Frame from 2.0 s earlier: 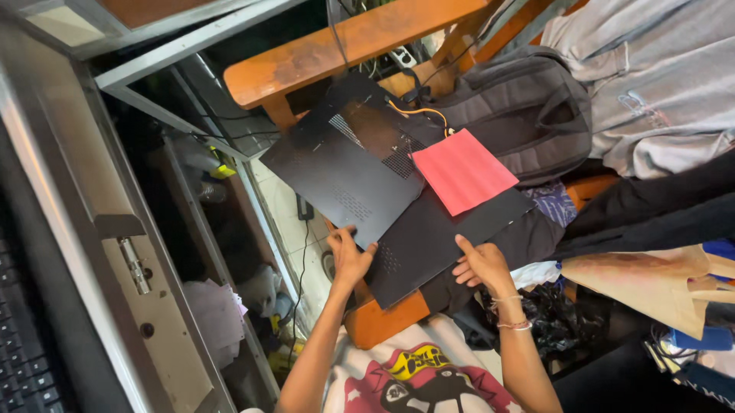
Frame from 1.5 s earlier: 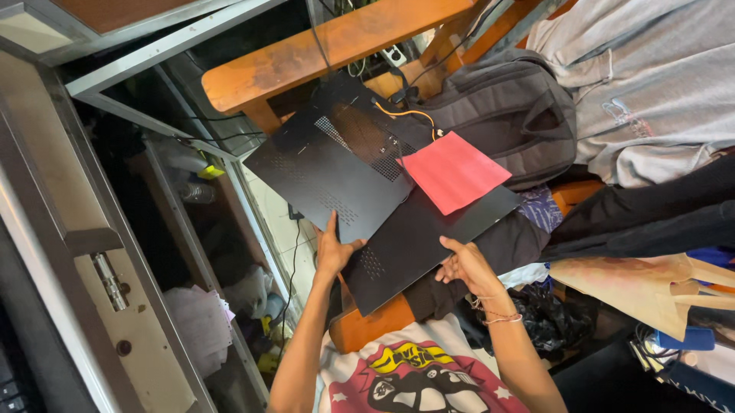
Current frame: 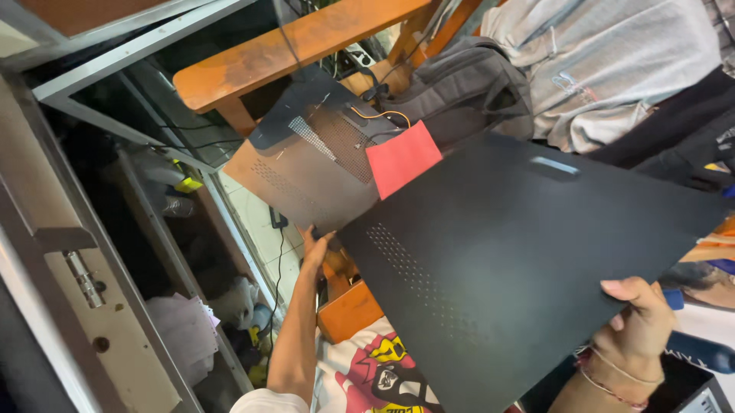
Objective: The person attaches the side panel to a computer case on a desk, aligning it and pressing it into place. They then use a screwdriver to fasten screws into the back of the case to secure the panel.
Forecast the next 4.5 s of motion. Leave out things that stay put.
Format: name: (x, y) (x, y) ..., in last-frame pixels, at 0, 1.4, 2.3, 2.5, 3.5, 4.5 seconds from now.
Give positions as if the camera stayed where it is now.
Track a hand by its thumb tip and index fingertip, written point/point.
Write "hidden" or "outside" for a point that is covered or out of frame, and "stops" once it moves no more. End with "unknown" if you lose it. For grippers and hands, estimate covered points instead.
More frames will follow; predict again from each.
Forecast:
black side panel with recessed handle: (523, 258) (465, 326) (539, 387) outside outside outside
black side panel with fan vent: (308, 151) (318, 164) (318, 164) (318, 164) hidden hidden
left hand: (336, 233)/(313, 226) (338, 304)/(322, 290) (425, 365)/(417, 375) (484, 391)/(471, 401) outside outside
right hand: (613, 290)/(629, 325) (533, 376)/(534, 364) outside outside outside outside

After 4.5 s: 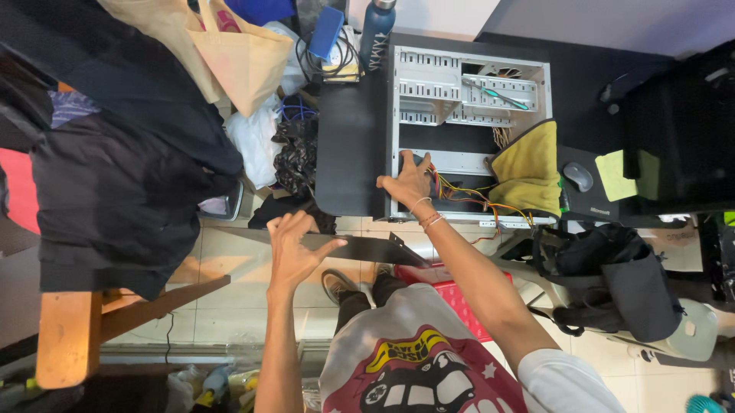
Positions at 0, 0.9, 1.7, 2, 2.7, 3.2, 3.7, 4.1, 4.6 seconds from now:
black side panel with recessed handle: (350, 248) (381, 231) (464, 211) (505, 205) (542, 161) (509, 113) (510, 103) (524, 97) (530, 103)
black computer case: (471, 132) (483, 109) (580, 91) (587, 98) (605, 85) stops
left hand: (346, 251)/(316, 248) (383, 236)/(352, 231) (490, 219)/(460, 203) (535, 210)/(507, 190) (566, 186)/(553, 150) (552, 147)/(570, 109) (473, 107)/(446, 119) (489, 113)/(469, 123) (492, 112)/(471, 120)
right hand: (374, 192)/(401, 161) (457, 151)/(471, 122) (639, 158)/(628, 126) (649, 158)/(630, 145) (677, 197)/(671, 160) (541, 180)/(546, 182) (539, 160)/(543, 148) (571, 151)/(559, 105) (560, 35)/outside

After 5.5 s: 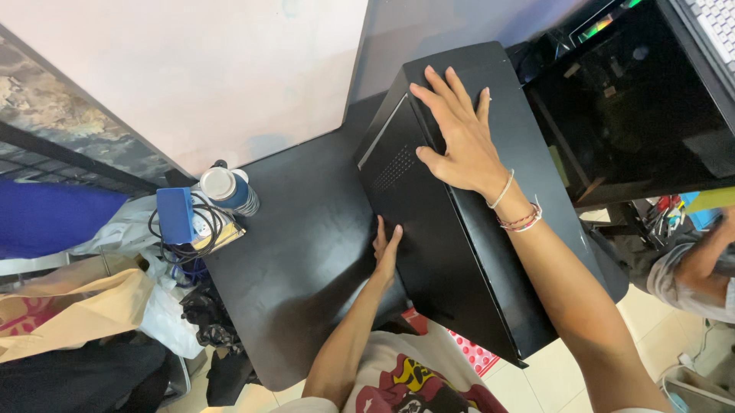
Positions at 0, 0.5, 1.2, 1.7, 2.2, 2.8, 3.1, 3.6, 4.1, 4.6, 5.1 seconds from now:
black side panel with recessed handle: (434, 229) (430, 231) (431, 233) (427, 230) (428, 228) (426, 227) (429, 226) (464, 211) (456, 211) (446, 206) (448, 208)
black computer case: (488, 201) (484, 201) (485, 199) (485, 197) (484, 197) (482, 197) (482, 193) (497, 186) (483, 190) (477, 188) (476, 190)
left hand: (401, 229)/(378, 219) (398, 230)/(379, 220) (400, 225)/(378, 218) (395, 220)/(378, 215) (397, 219)/(380, 215) (391, 217)/(377, 214) (382, 219)/(377, 222) (395, 218)/(396, 223) (375, 223)/(378, 230) (380, 235)/(376, 249) (379, 235)/(376, 252)
right hand: (424, 158)/(413, 97) (429, 161)/(414, 96) (429, 160)/(413, 99) (427, 158)/(414, 99) (429, 156)/(414, 98) (420, 159)/(424, 83) (428, 158)/(429, 85) (488, 135)/(497, 62) (493, 128)/(505, 57) (491, 124)/(517, 61) (502, 121)/(496, 85)

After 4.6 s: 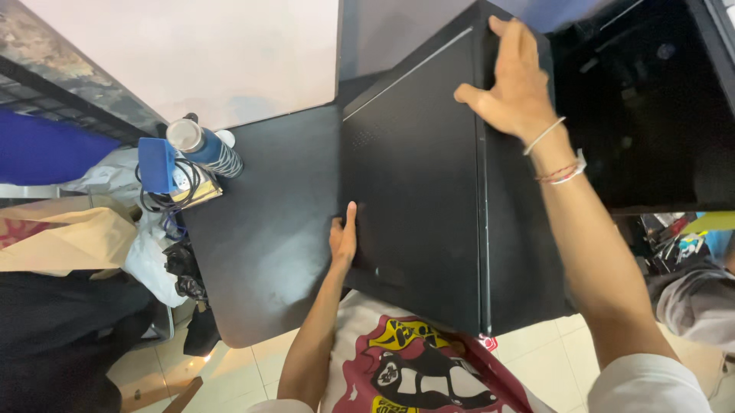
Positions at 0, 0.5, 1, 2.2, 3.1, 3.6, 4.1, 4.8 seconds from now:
black side panel with recessed handle: (416, 189) (417, 191) (413, 189) (416, 181) (418, 177) (410, 178) stops
left hand: (351, 211)/(352, 227) (351, 212)/(351, 230) (352, 211)/(345, 233) (430, 323)/(412, 235) (444, 324)/(438, 249) (459, 335)/(449, 263) (454, 326)/(443, 255) (463, 333)/(446, 258)
right hand: (459, 102)/(494, 36) (469, 99)/(467, 59) (461, 93)/(463, 19) (458, 85)/outside (471, 59)/(491, 36) (469, 57)/(477, 58) (477, 30)/(478, 18) (458, 57)/(487, 6)

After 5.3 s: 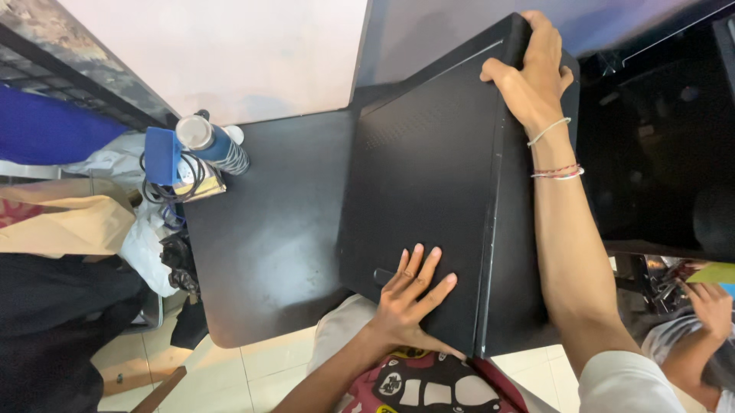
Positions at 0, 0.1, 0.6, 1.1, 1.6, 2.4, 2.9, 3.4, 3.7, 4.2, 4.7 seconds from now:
black side panel with recessed handle: (420, 195) (424, 193) (440, 204) (462, 201) (453, 203) (451, 199) (456, 201) (458, 197) (455, 188) (454, 192) (427, 194)
black computer case: (462, 189) (464, 188) (471, 199) (487, 196) (479, 196) (472, 192) (479, 195) (482, 194) (484, 186) (484, 191) (473, 188)
left hand: (468, 367)/(455, 284) (461, 369)/(457, 280) (456, 127)/(438, 93) (439, 106)/(431, 84) (380, 118)/(368, 137) (380, 91)/(377, 109) (442, 90)/(439, 80) (464, 75)/(452, 78) (539, 43)/(534, 48) (547, 27)/(532, 54) (522, 152)/(463, 88)
right hand: (487, 83)/(514, 31) (489, 81)/(522, 28) (507, 88)/(540, 32) (538, 83)/(568, 44) (526, 78)/(555, 36) (522, 75)/(550, 33) (515, 96)/(549, 32) (526, 95)/(565, 29) (566, 44)/(553, 29) (574, 42)/(556, 31) (516, 28)/(488, 11)

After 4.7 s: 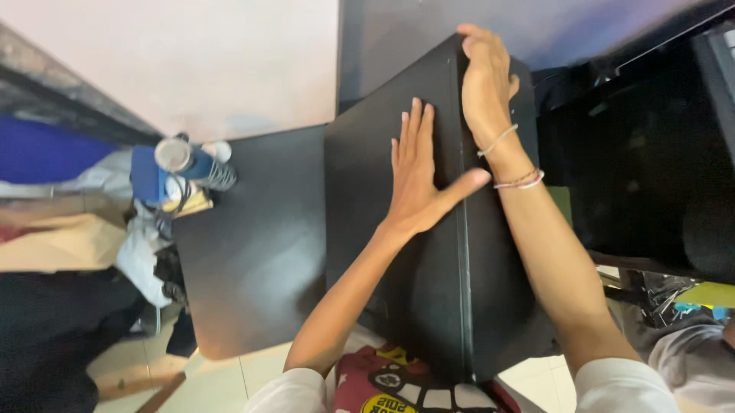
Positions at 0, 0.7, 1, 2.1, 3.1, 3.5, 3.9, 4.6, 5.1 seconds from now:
black side panel with recessed handle: (396, 218) (392, 234) (409, 227) (453, 208) (421, 214) (392, 222) (381, 223) stops
black computer case: (442, 212) (433, 224) (439, 218) (458, 201) (421, 207) (392, 214) (380, 216) stops
left hand: (485, 180)/(429, 113) (364, 136)/(362, 114) (374, 117)/(378, 118) (428, 121)/(444, 100) (321, 154)/(313, 160) (299, 159)/(281, 168) (299, 156)/(271, 165) (360, 106)/(342, 123) (358, 100)/(338, 124)
right hand: (479, 54)/(454, 36) (420, 99)/(438, 49) (445, 101)/(466, 49) (528, 114)/(533, 69) (480, 118)/(491, 78) (451, 128)/(458, 90) (436, 135)/(441, 101) (371, 112)/(379, 121) (372, 101)/(383, 125)

